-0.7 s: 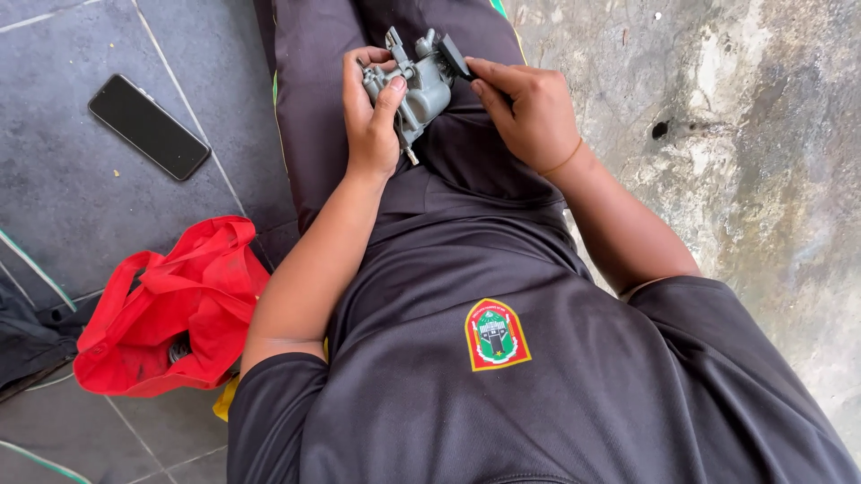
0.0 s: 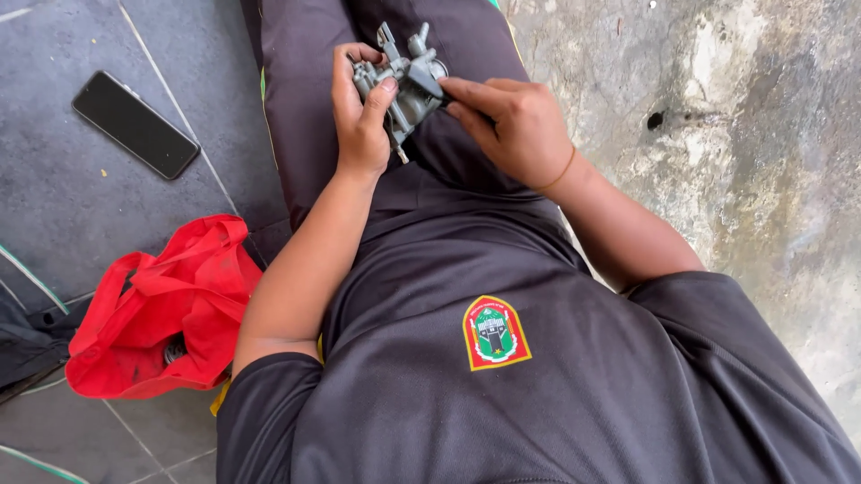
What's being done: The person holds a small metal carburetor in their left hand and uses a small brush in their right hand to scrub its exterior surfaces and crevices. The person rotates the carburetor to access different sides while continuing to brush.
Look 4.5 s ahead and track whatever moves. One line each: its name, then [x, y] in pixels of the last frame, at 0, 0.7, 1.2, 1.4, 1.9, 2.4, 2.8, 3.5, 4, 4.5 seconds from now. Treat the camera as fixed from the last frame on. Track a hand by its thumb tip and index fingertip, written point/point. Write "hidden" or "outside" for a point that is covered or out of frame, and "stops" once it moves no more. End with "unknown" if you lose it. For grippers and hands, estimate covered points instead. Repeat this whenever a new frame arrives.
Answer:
small black brush: [436, 90] [438, 93] [444, 83] [454, 71] [450, 76] [440, 95] [441, 92] [456, 68] [452, 78] [449, 89]
left hand: [391, 86]/[379, 69] [390, 87]/[379, 69] [389, 82]/[378, 69] [390, 82]/[379, 68] [390, 80]/[378, 67] [390, 81]/[380, 66] [389, 83]/[378, 66] [388, 77]/[378, 64] [382, 71]/[376, 62] [377, 69]/[373, 59]

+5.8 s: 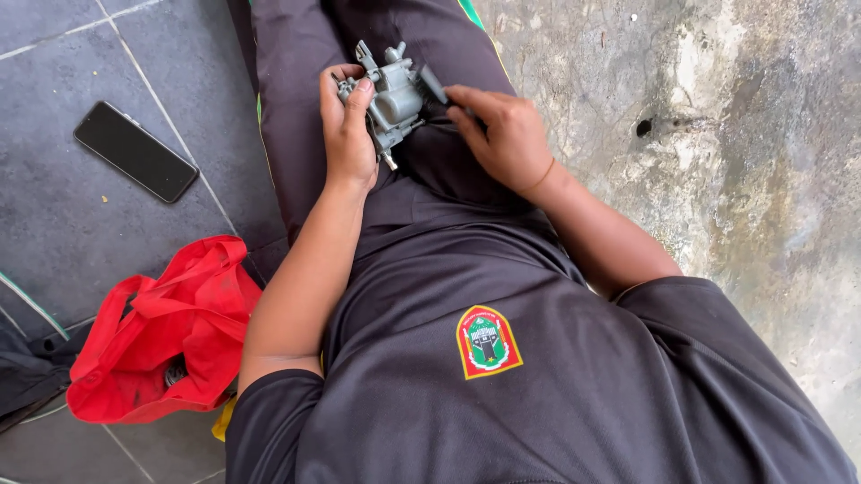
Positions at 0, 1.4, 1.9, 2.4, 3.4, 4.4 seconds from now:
small black brush: [441, 97] [438, 103] [441, 99] [438, 97] [429, 115] [430, 116]
right hand: [452, 113]/[443, 96] [448, 122]/[441, 105] [449, 121]/[442, 105] [444, 117]/[439, 103] [439, 128]/[442, 110] [437, 128]/[440, 113]

